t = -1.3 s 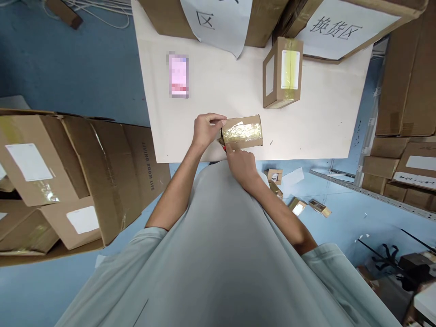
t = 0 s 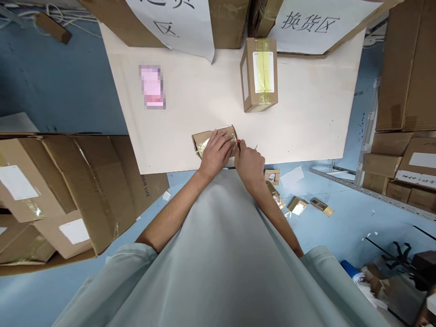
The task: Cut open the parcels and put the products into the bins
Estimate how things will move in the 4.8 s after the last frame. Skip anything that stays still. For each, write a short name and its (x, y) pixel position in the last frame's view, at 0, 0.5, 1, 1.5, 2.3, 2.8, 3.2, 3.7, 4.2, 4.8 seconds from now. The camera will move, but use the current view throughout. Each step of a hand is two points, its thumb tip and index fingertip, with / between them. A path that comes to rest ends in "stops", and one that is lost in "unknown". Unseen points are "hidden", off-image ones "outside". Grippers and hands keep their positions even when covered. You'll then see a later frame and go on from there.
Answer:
small taped cardboard parcel: (215, 143) (214, 142) (216, 145) (218, 143) (248, 138) (220, 146) (220, 148) (221, 143) stops
red and black utility knife: (238, 145) (240, 147) (267, 141) (272, 148) stops
left hand: (234, 144)/(237, 144) (232, 145)/(236, 144) (232, 149)/(236, 146) (180, 149)/(179, 145) (222, 136)/(225, 138) (198, 142)/(198, 150) (206, 158)/(195, 143) (205, 155)/(207, 137) (206, 159)/(216, 149) (214, 150)/(215, 134)
right hand: (240, 149)/(241, 145) (243, 157)/(243, 154) (261, 146)/(263, 143) (245, 142)/(247, 132) (275, 139)/(270, 133) (243, 143)/(238, 140) (242, 136)/(242, 135) (242, 123)/(246, 124) (232, 153)/(231, 148) (238, 158)/(233, 126)

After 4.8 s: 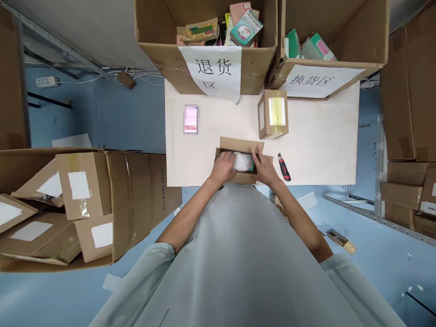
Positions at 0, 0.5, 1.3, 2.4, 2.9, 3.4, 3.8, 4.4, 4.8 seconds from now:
green and pink product box: (244, 163) (238, 164) (252, 163) (276, 170) (279, 161) (273, 137) (286, 131) (289, 135) (283, 127)
white foam wrapping: (243, 162) (245, 164) (248, 165) (251, 157) (242, 165) stops
left hand: (233, 169)/(235, 155) (234, 166)/(240, 158) (237, 170)/(245, 158) (246, 172)/(250, 149) (240, 132)/(257, 128) (283, 107)/(275, 99) (322, 101)/(304, 97) (336, 96)/(320, 96) (325, 98)/(316, 88)
right hand: (253, 177)/(251, 149) (254, 177)/(250, 150) (254, 159)/(261, 161) (284, 173)/(295, 174) (293, 179)/(285, 172) (293, 161)/(279, 152) (299, 159)/(308, 143) (321, 153)/(311, 153) (327, 146)/(316, 133)

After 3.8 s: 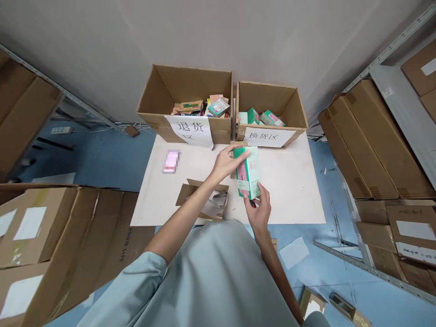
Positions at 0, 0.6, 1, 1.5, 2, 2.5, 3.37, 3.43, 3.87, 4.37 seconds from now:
small taped cardboard parcel: (204, 200) (204, 200) (204, 200) (204, 200) (204, 200) (204, 200) (203, 204) (203, 207) (235, 252) outside
green and pink product box: (247, 172) (252, 175) (249, 169) (251, 172) (255, 140) (252, 111) stops
white foam wrapping: (213, 203) (213, 203) (213, 203) (213, 203) (213, 203) (213, 203) (206, 205) (205, 208) (235, 246) (260, 321)
left hand: (250, 151)/(244, 148) (254, 148)/(254, 147) (258, 149)/(254, 142) (260, 138)/(256, 142) (262, 142)/(257, 132) (216, 152)/(213, 146) (190, 201)/(189, 198) (189, 204)/(189, 200) (222, 241)/(227, 226) (261, 312)/(263, 293)
right hand: (245, 194)/(256, 181) (268, 190)/(262, 190) (269, 183)/(267, 173) (265, 182)/(263, 175) (268, 147)/(264, 143) (256, 147)/(256, 144) (216, 211)/(223, 204) (216, 215)/(224, 207) (243, 277)/(252, 265) outside

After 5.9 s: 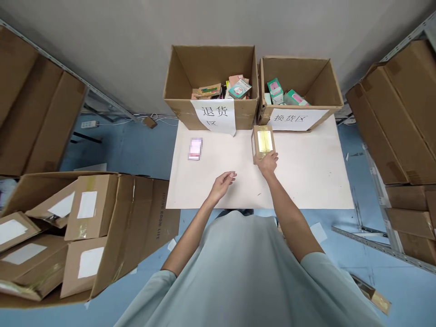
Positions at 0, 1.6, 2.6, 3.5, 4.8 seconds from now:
cardboard parcel with yellow tape and white labels: (264, 144) (241, 182) stops
left hand: (234, 174)/(236, 173) (228, 194)/(225, 187) (225, 183)/(223, 178) (225, 184)/(225, 180) (222, 183)/(222, 179)
right hand: (255, 158)/(268, 152) (262, 186)/(258, 185) (258, 180)/(258, 175) (261, 182)/(258, 183) (259, 180)/(259, 178)

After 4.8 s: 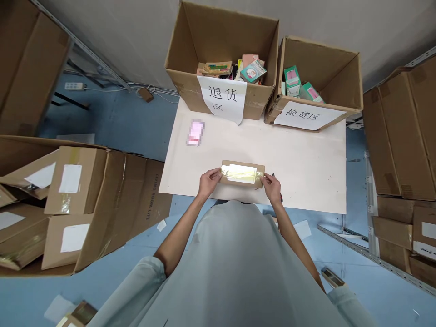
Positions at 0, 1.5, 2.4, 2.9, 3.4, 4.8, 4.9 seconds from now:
cardboard parcel with yellow tape and white labels: (243, 174) (241, 174) (231, 170) (241, 172) (242, 183) (242, 173) (241, 173)
left hand: (222, 174)/(221, 169) (224, 180)/(223, 172) (212, 171)/(208, 170) (224, 174)/(222, 174) (225, 195)/(220, 193) (223, 172)/(222, 172) (222, 174)/(221, 173)
right hand: (261, 176)/(260, 174) (258, 177)/(258, 180) (240, 173)/(240, 175) (260, 175)/(259, 178) (258, 192)/(261, 198) (259, 174)/(261, 180) (259, 175)/(260, 181)

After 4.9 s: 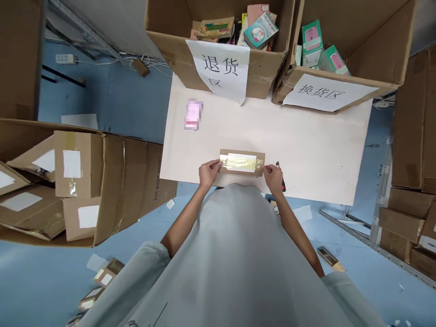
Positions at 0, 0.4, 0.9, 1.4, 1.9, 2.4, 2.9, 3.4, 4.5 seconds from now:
cardboard parcel with yellow tape and white labels: (242, 163) (240, 166) (240, 166) (238, 167) (237, 166) (238, 166) (240, 166) (240, 168) (227, 166)
red and black utility knife: (281, 179) (279, 170) (277, 170) (232, 169) (225, 167) (222, 168) (266, 169) (280, 171) (264, 172)
left hand: (221, 163)/(221, 162) (219, 168)/(218, 165) (220, 168)/(221, 162) (220, 169)/(223, 163) (221, 170)/(223, 163) (221, 169)/(223, 163) (221, 168)/(222, 163) (220, 168)/(220, 163) (201, 165)/(202, 160)
right hand: (261, 165)/(262, 171) (274, 172)/(278, 170) (276, 172)/(276, 168) (233, 169)/(236, 165) (226, 171)/(231, 167) (233, 169)/(228, 165) (262, 170)/(258, 168) (273, 171)/(270, 171) (260, 171)/(257, 170)

